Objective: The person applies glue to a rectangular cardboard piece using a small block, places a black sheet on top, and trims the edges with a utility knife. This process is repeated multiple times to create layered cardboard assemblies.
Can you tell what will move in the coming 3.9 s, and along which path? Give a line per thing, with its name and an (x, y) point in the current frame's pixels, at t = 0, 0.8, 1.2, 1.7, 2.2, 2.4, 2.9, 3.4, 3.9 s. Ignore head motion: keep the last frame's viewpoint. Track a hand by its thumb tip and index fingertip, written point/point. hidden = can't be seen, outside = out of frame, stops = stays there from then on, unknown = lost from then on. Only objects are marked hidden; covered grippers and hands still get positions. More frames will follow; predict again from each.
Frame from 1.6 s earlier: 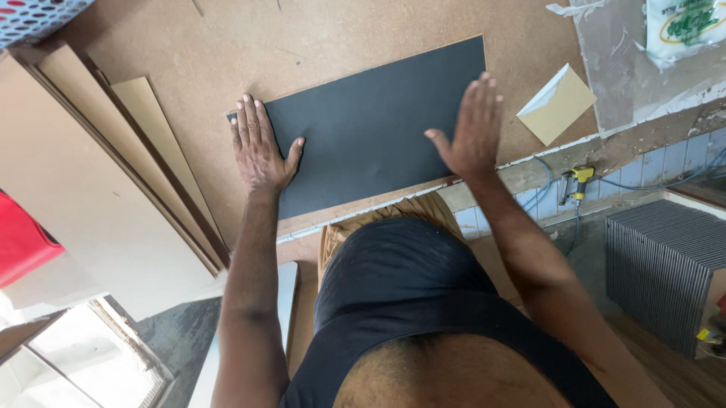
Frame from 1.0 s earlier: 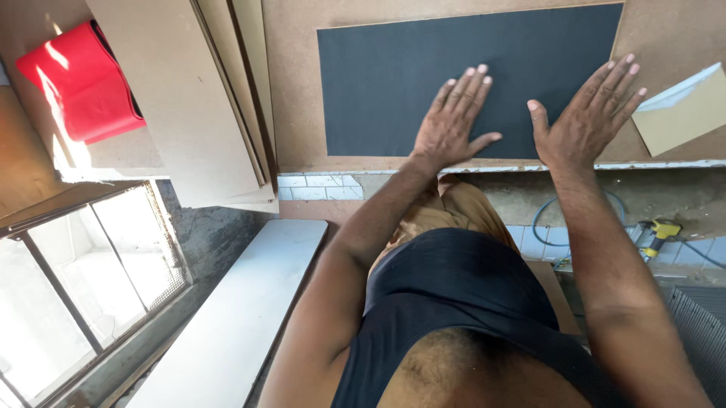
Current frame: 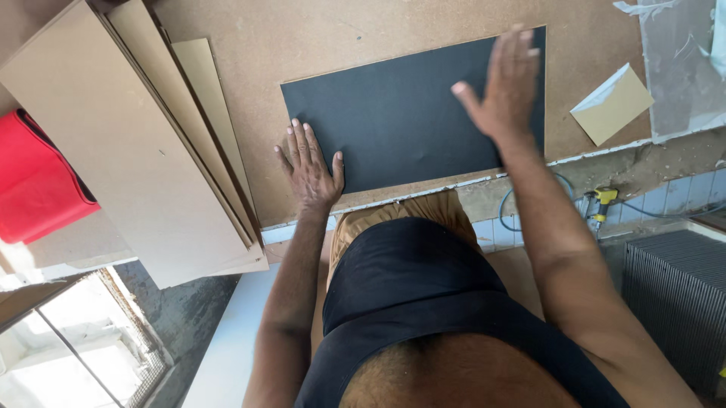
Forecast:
cardboard panel faced with black sheet: (420, 111) (420, 111) (432, 96) (335, 94) (397, 67) (383, 74) (358, 91) (356, 92) (368, 98)
teal and red utility knife: hidden hidden hidden outside outside outside outside (477, 3) (538, 145)
left hand: (337, 153)/(304, 128) (343, 148)/(310, 123) (333, 161)/(299, 157) (331, 160)/(295, 156) (433, 111)/(444, 73) (455, 124)/(434, 81) (446, 91)/(429, 1) (450, 90)/(432, 2) (460, 88)/outside
right hand: (446, 91)/(495, 39) (500, 125)/(548, 84) (532, 111)/(579, 81) (486, 61)/(482, 44) unknown

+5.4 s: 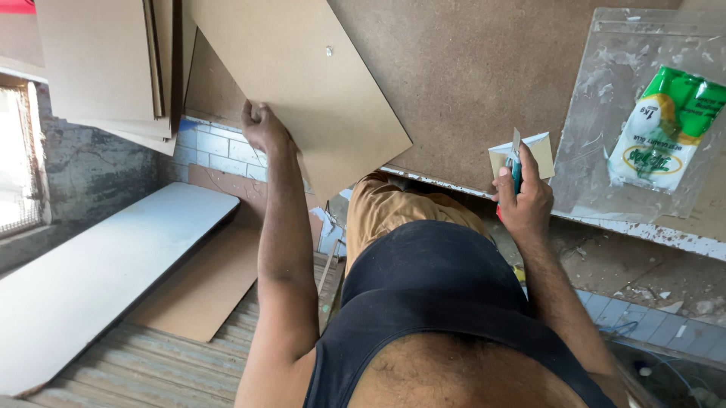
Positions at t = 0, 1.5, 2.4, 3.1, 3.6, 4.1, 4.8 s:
cardboard panel faced with black sheet: (293, 62) (301, 60) hidden (324, 72) outside outside outside
teal and red utility knife: (514, 176) outside (454, 177) (488, 86) (531, 53) stops
left hand: (266, 103)/(246, 99) (349, 70)/(323, 1) unknown
right hand: (503, 169)/(518, 144) outside (449, 171)/(444, 148) (487, 111)/(513, 76) (573, 103)/(570, 104) outside outside

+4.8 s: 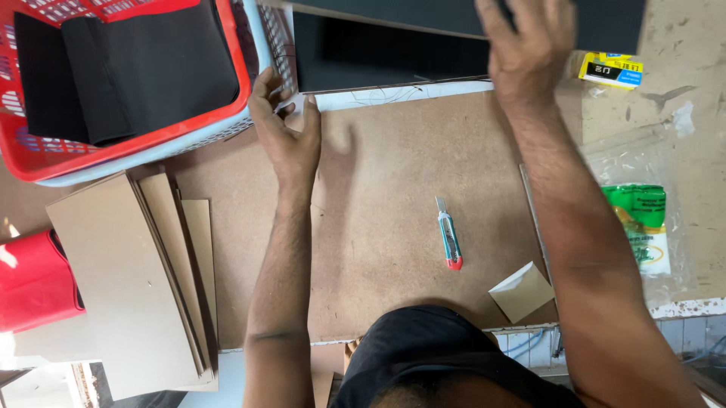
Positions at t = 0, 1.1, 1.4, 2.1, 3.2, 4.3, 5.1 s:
cardboard panel faced with black sheet: (465, 14) (354, 97) (354, 97) (354, 97) (354, 97) hidden hidden
plain cardboard panel: (123, 283) (123, 283) (109, 277) (87, 298) (336, 249) (344, 261) (414, 274)
teal and red utility knife: (449, 238) (449, 238) (449, 238) (459, 183) (491, 151) (491, 151) hidden
small cardboard glue spreader: (521, 292) (521, 292) (521, 292) (521, 292) (618, 296) (547, 257) (454, 317)
left hand: (313, 102)/(271, 73) (277, 171)/(253, 158) (184, 286)/(126, 303) (163, 354)/(160, 348) (418, 313)/(410, 291) (474, 314)/(450, 273) (325, 316)/(324, 284)
right hand: (509, 9)/outside (458, 211)/(475, 196) (511, 222)/(514, 223) (463, 234)/(496, 216) (714, 352)/(703, 328) (618, 297)/(617, 284) (459, 386)/(460, 372)

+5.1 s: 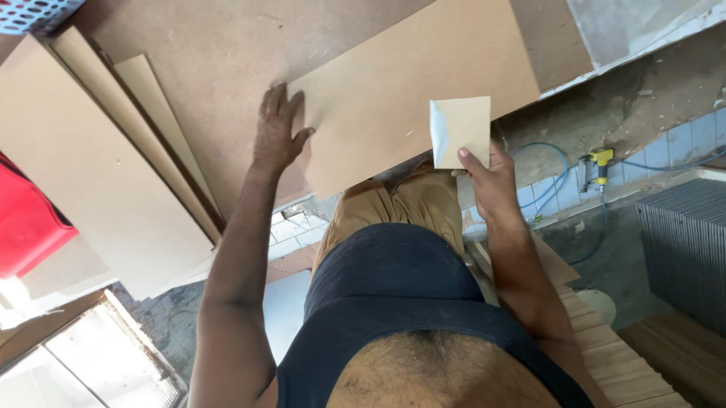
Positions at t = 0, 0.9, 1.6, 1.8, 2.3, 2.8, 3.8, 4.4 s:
plain cardboard panel: (408, 96) (395, 123) (315, 94) (319, 89) (328, 88) (316, 88) (371, 115) (378, 115)
small cardboard glue spreader: (461, 131) (325, 228) (444, 149) (411, 122) (419, 117) (374, 102) (474, 77) (483, 82)
left hand: (311, 134)/(297, 94) (319, 149)/(308, 106) (340, 171)/(324, 179) (311, 141)/(288, 111) (317, 141)/(287, 96) (319, 143)/(290, 99) (279, 172)/(263, 140) (287, 160)/(263, 124)
right hand: (460, 151)/(460, 139) (351, 227)/(345, 220) (453, 161)/(452, 151) (422, 145)/(423, 130) (423, 142)/(423, 131) (386, 109)/(384, 106) (487, 104)/(489, 90) (488, 98)/(489, 82)

